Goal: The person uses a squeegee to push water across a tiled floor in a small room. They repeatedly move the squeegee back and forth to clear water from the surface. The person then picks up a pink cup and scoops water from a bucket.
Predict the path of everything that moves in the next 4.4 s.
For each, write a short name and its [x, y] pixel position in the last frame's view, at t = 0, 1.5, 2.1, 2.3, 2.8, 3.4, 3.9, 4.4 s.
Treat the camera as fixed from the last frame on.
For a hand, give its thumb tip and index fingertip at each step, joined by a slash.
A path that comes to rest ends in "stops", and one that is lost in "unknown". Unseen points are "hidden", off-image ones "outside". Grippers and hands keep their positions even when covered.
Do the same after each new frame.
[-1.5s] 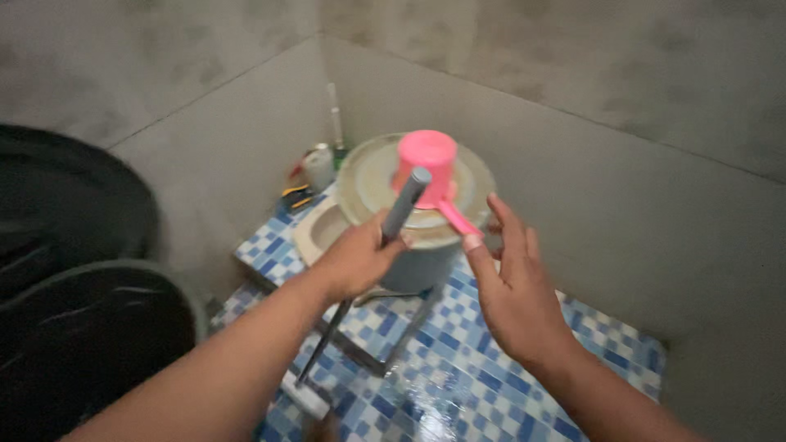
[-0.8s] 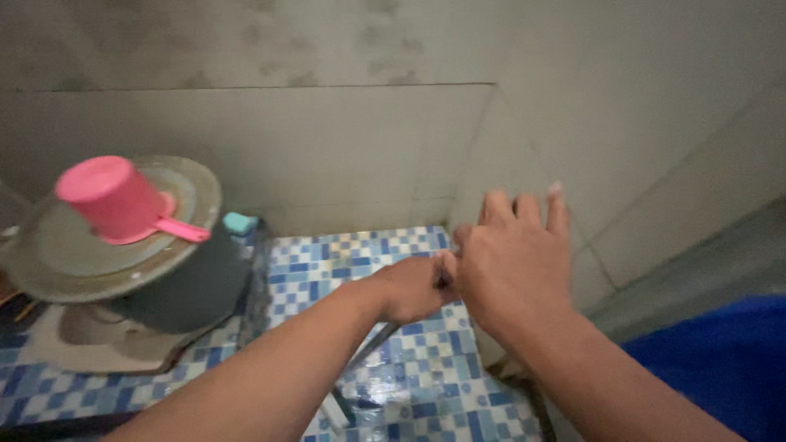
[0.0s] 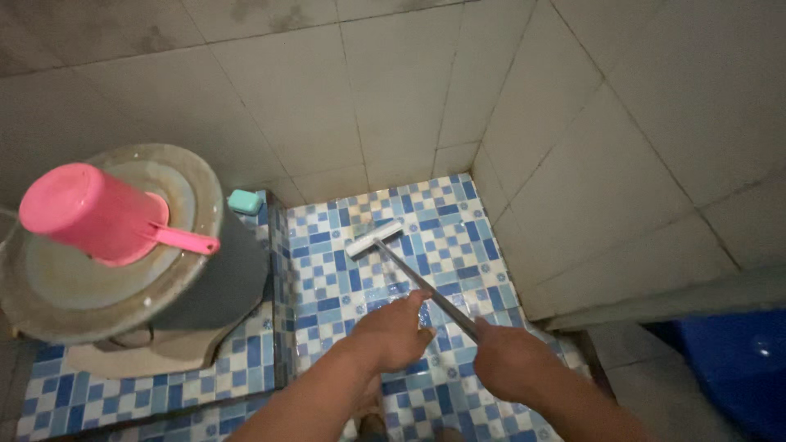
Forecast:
long-handled floor squeegee with white head: [415, 279] [430, 302] [386, 227] [387, 244] [358, 233] [397, 250] [417, 250] [447, 255]
left hand: [432, 333]/[425, 293] [471, 401]/[483, 341] [390, 295]/[397, 255] [398, 292]/[399, 254] [402, 263]/[389, 238] [460, 296]/[452, 262] [454, 277]/[433, 240] [514, 283]/[499, 241]
right hand: [494, 355]/[490, 326] [522, 398]/[495, 355] [452, 271]/[449, 264] [450, 297]/[452, 297] [424, 295]/[427, 290] [490, 292]/[482, 290] [516, 256]/[497, 255] [548, 253]/[524, 247]

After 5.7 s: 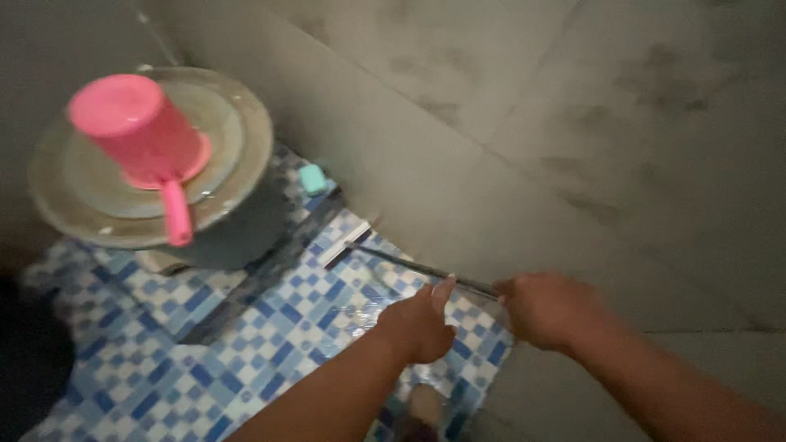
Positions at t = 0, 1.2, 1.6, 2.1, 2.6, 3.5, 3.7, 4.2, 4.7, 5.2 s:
long-handled floor squeegee with white head: [411, 265] [447, 244] [418, 241] [423, 267] [390, 273] [369, 332] [331, 387] outside [299, 339] [305, 317]
left hand: [454, 330]/[448, 278] [497, 315]/[487, 266] [464, 293]/[451, 239] [521, 327]/[506, 295] [443, 369]/[465, 310] [353, 400]/[358, 362] outside/[351, 418] outside outside [261, 397]/[287, 371]
right hand: [505, 306]/[497, 293] [552, 253]/[554, 257] [507, 256]/[506, 259] [538, 311]/[531, 320] [488, 358]/[471, 340] outside outside outside outside [303, 432]/[317, 426]

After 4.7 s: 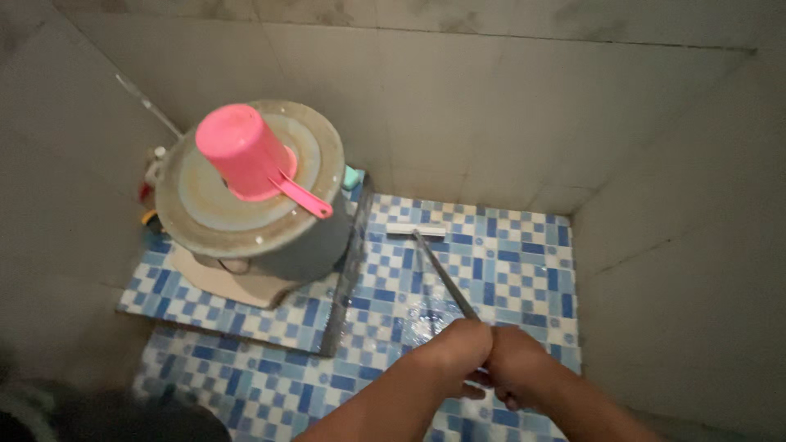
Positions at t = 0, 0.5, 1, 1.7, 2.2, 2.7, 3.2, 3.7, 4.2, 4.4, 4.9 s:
long-handled floor squeegee with white head: [442, 274] [439, 253] [527, 358] [489, 261] [487, 290] [518, 257] [488, 274] [466, 233] [529, 246] [576, 231] [520, 219]
left hand: [496, 341]/[503, 349] [455, 307]/[453, 292] outside [484, 316]/[479, 335] [494, 313]/[492, 326] [503, 339]/[494, 340] [502, 333]/[496, 352] [503, 286]/[492, 308] [578, 302]/[580, 316] [611, 316]/[613, 287] [521, 283]/[531, 278]
right hand: [487, 361]/[485, 365] [494, 325]/[496, 323] outside [523, 348]/[530, 347] [531, 393]/[533, 388] [554, 340]/[557, 342] [527, 376]/[530, 371] [500, 332]/[501, 319] [606, 335]/[598, 315] [635, 335]/[618, 324] [529, 308]/[529, 308]

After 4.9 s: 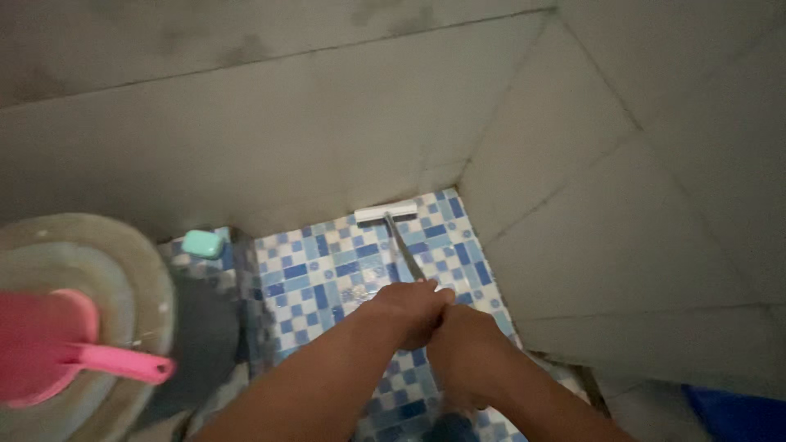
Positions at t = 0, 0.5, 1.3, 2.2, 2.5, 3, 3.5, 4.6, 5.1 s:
long-handled floor squeegee with white head: [407, 254] [280, 288] [473, 259] [427, 276] [471, 259] [358, 285] [458, 256] [286, 295] [410, 276]
left hand: [433, 325]/[441, 311] [338, 353]/[339, 342] [517, 331]/[514, 313] [492, 354]/[484, 304] [521, 338]/[521, 324] [438, 340]/[422, 320] [518, 344]/[522, 320] [353, 372]/[349, 348] [450, 366]/[467, 323]
right hand: [451, 355]/[451, 349] [336, 367]/[341, 365] [544, 341]/[537, 340] [505, 343]/[494, 325] [538, 332]/[535, 342] [449, 337]/[428, 327] [529, 337]/[520, 330] [362, 374]/[350, 357] [482, 359]/[474, 348]

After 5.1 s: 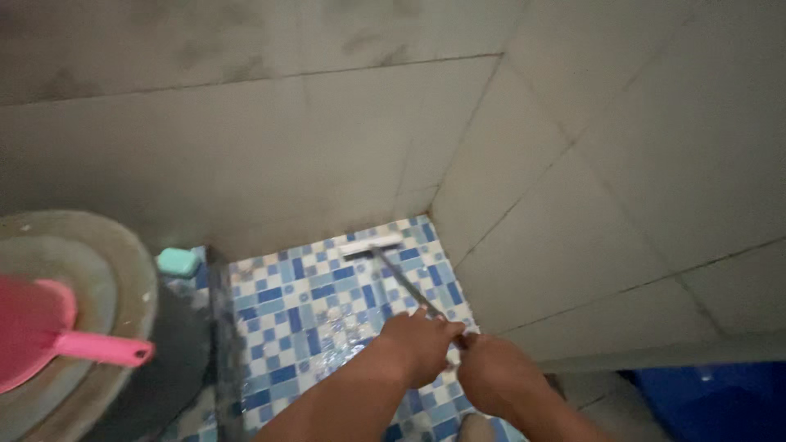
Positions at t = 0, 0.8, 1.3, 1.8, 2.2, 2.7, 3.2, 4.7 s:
long-handled floor squeegee with white head: [408, 286] [420, 328] [426, 326] [397, 327] [395, 369] [390, 321] [511, 439] [419, 372]
left hand: [447, 369]/[462, 329] [414, 329]/[382, 284] [385, 373]/[354, 331] [341, 405]/[316, 359] [378, 403]/[353, 355] [389, 426]/[358, 381] outside/[468, 403] [451, 435]/[415, 390]
right hand: [477, 361]/[468, 354] [486, 352]/[483, 341] [517, 366]/[523, 364] [475, 380]/[483, 367] [495, 437]/[505, 425] [472, 357]/[478, 348] outside [510, 427]/[513, 412]

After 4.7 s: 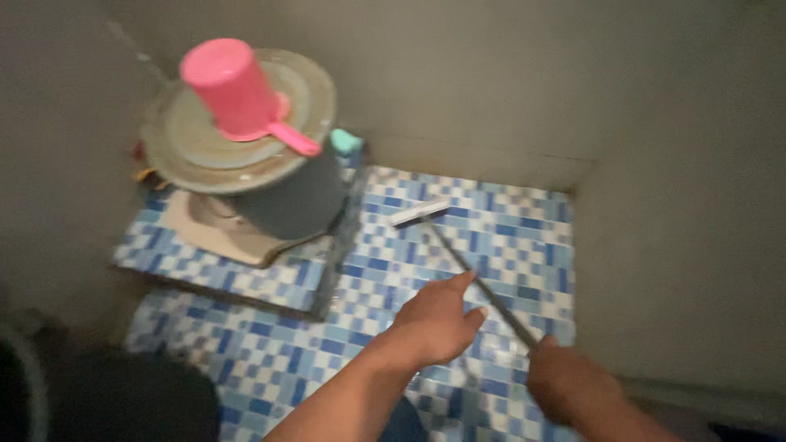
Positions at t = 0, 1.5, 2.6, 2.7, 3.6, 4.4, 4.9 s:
long-handled floor squeegee with white head: [476, 281] [427, 235] [425, 243] [429, 236] [462, 252] [492, 251] [511, 249]
left hand: [481, 310]/[467, 271] [447, 269]/[434, 266] [387, 292]/[384, 289] [393, 292]/[387, 289] [409, 301]/[410, 290] [432, 294]/[428, 285] [439, 283]/[438, 272]
right hand: [538, 367]/[548, 363] [469, 280]/[472, 297] [513, 346]/[509, 295] [518, 336]/[516, 289] [598, 375]/[607, 328] [631, 401]/[642, 356] [652, 412]/[661, 366]

